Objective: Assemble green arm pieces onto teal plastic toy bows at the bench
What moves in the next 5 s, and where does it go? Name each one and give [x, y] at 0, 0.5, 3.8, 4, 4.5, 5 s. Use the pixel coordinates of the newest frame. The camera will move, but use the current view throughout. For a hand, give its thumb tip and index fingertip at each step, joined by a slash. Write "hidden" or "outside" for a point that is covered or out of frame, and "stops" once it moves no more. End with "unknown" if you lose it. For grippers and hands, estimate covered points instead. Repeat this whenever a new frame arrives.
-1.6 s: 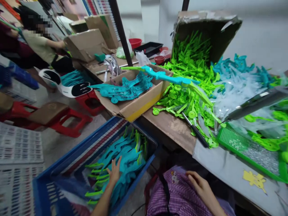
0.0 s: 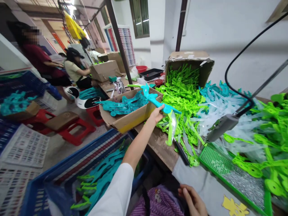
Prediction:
teal toy bow with green arms: [152, 98] [146, 122] [226, 193] [227, 195] [243, 192] [246, 193]
left hand: [165, 105]/[165, 105] [150, 157]/[155, 136] [179, 158]/[181, 154] [182, 165]/[187, 157] [180, 150]/[173, 151] [182, 150]/[178, 154]
right hand: [184, 189]/[179, 187] [193, 160]/[188, 154] outside outside outside outside

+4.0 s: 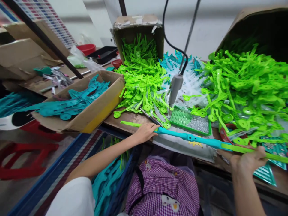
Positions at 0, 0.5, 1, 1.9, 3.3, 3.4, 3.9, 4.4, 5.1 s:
teal toy bow with green arms: [185, 136] [185, 129] [187, 127] [187, 136] [65, 184] [49, 189] [49, 189] [49, 189] hidden
teal bow half-shell with wires: hidden hidden hidden hidden hidden hidden [72, 100] [82, 98] [47, 80]
left hand: [156, 134]/[159, 126] [151, 123]/[147, 127] [152, 122]/[150, 127] [158, 141]/[165, 136] [104, 189]/[106, 175] [95, 183]/[88, 176] [49, 108]/[38, 103] [54, 110]/[48, 111] [81, 130]/[80, 132]
right hand: [261, 147]/[260, 152] [251, 132]/[270, 129] [221, 135]/[220, 126] [270, 141]/[272, 134] [149, 156]/[150, 156] [148, 160]/[149, 160] [144, 158]/[146, 157] [145, 159]/[146, 158] [131, 144]/[130, 138]

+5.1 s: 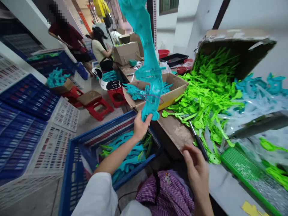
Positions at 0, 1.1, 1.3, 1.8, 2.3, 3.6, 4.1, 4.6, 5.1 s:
teal bow half-shell with wires: [152, 71] [249, 130] [245, 140] [244, 171] outside [272, 158] [275, 163] [277, 166] [274, 164]
left hand: [151, 115]/[148, 115] [246, 174]/[235, 157] [242, 181]/[233, 165] outside/[237, 202] outside/[274, 201] [268, 198]/[252, 180] [265, 198]/[253, 182] [260, 195]/[254, 184] [260, 195]/[253, 183]
right hand: [184, 154]/[183, 146] [196, 174]/[189, 169] [193, 174]/[188, 153] [176, 154]/[179, 154] outside outside outside outside/[278, 191] outside

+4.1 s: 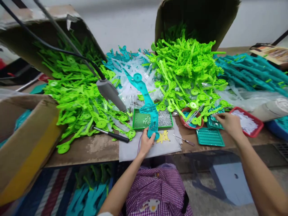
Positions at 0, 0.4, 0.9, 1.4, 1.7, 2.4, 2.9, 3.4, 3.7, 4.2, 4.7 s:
teal bow half-shell with wires: [150, 108] [151, 108] [149, 109] [148, 107] [151, 106] [151, 107] [149, 108] [148, 108] [155, 110] [169, 146] [143, 144]
left hand: [155, 133]/[151, 129] [154, 133]/[152, 129] [154, 133]/[151, 129] [153, 133]/[150, 129] [154, 133]/[151, 129] [155, 133]/[152, 130] [154, 133]/[151, 129] [153, 133]/[151, 128] [156, 138]/[155, 131] [132, 186]/[134, 171] [123, 154]/[126, 150]
right hand: [212, 116]/[213, 118] [155, 125]/[153, 125] [158, 124]/[155, 122] [162, 128]/[158, 122] [208, 125]/[208, 123] [171, 128]/[169, 126] [156, 127]/[153, 126] [156, 130]/[151, 123] [159, 127]/[159, 121] [175, 148]/[174, 147] [152, 138]/[151, 132]

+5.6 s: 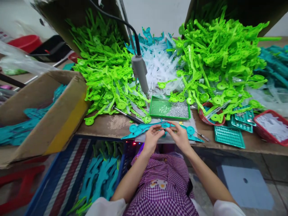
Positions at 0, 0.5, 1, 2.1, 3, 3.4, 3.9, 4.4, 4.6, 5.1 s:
left hand: [164, 131]/[160, 127] [142, 127]/[146, 123] [160, 141]/[160, 138] [164, 157]/[159, 160] [157, 134]/[155, 131] [159, 126]/[153, 123] [159, 126]/[156, 126] [162, 128]/[156, 125] stops
right hand: [166, 129]/[166, 122] [175, 135]/[173, 132] [149, 133]/[150, 139] [210, 156]/[206, 151] [172, 124]/[173, 126] [171, 125]/[171, 127] [168, 128]/[169, 130] [169, 129]/[170, 131] [169, 129]/[169, 132] [169, 128]/[168, 129]

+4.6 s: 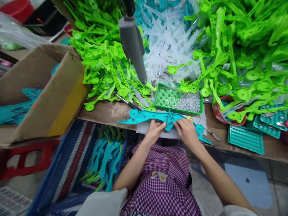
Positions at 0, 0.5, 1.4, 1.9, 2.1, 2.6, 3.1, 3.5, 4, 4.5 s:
left hand: [167, 123]/[161, 118] [168, 122]/[161, 118] [164, 126]/[164, 125] [154, 123]/[154, 122] [155, 123]/[154, 122] [155, 122]/[154, 122] [155, 123]/[154, 122] [155, 123]/[154, 123] [162, 117]/[163, 117] [161, 116]/[160, 116]
right hand: [175, 123]/[175, 126] [176, 123]/[174, 124] [173, 126]/[170, 123] [173, 126]/[171, 127] [173, 127]/[170, 128] [176, 128]/[170, 128] [176, 129]/[170, 129] [176, 130]/[170, 128] [177, 130]/[170, 128] [173, 124]/[173, 123]

